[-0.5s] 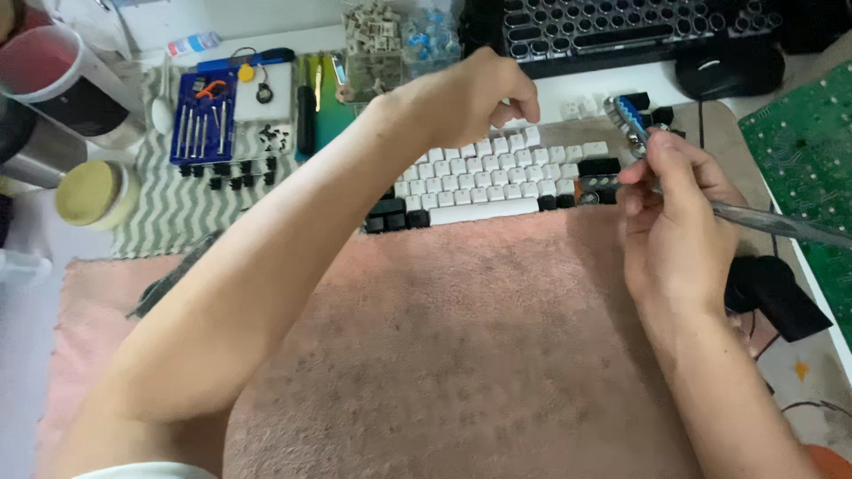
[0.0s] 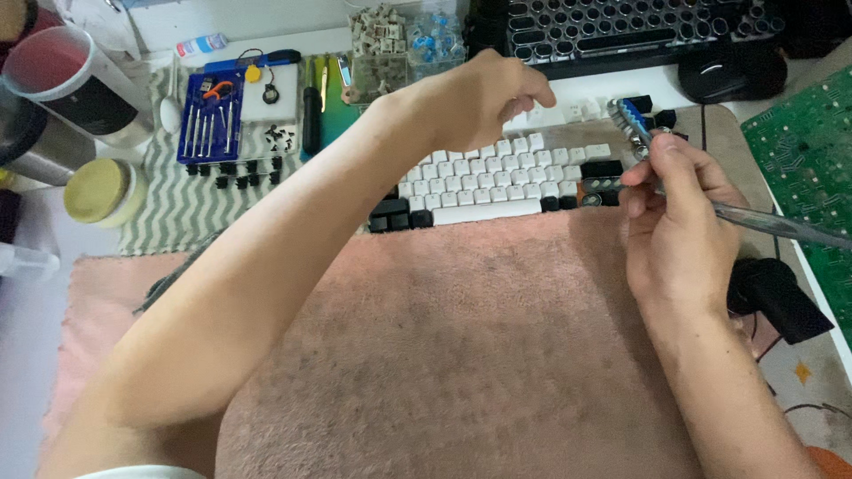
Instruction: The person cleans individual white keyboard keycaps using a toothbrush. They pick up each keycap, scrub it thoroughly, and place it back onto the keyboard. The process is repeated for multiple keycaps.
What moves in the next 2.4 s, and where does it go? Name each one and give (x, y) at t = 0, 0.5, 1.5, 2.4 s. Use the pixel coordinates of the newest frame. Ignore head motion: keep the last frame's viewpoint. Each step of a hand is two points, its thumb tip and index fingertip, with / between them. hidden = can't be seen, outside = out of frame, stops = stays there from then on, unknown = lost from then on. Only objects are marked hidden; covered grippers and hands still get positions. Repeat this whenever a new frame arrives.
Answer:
toothbrush with blue head and gray handle: (724, 210) (719, 208) (702, 210) (694, 212)
left hand: (520, 103)/(553, 102) (434, 105)/(480, 128) (373, 143)/(369, 135) (359, 134)/(358, 116)
right hand: (663, 142)/(657, 147) (661, 140)/(654, 146) (644, 144)/(640, 148) (635, 149)/(636, 148)

